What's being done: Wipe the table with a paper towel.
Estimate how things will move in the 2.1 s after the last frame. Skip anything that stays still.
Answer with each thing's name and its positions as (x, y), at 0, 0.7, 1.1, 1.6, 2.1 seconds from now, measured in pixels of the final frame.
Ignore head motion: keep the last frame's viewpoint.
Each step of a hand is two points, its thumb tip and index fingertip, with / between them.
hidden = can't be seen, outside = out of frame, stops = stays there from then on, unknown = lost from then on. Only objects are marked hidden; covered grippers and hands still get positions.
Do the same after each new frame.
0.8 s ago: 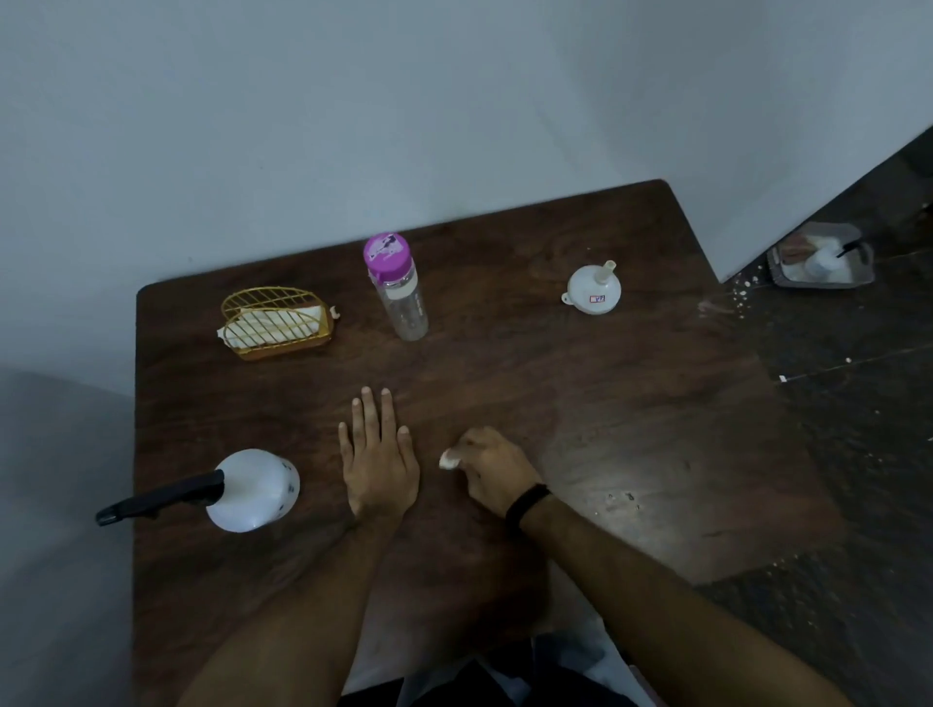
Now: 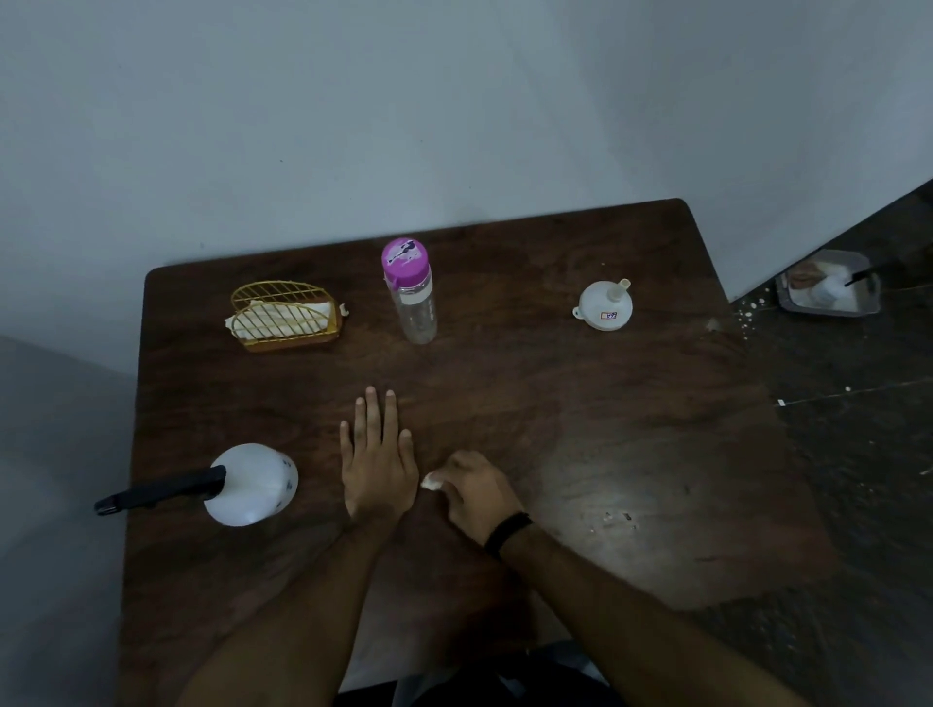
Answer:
crumpled white paper towel: (433, 481) (451, 438) (440, 488) (452, 517) (678, 523)
left hand: (399, 432)/(381, 396) (399, 432)/(381, 396) (403, 434)/(380, 398) (433, 449)/(393, 420) (593, 491)/(587, 449)
right hand: (453, 488)/(430, 481) (467, 446)/(448, 438) (454, 499)/(443, 497) (460, 515)/(450, 515) (667, 510)/(681, 519)

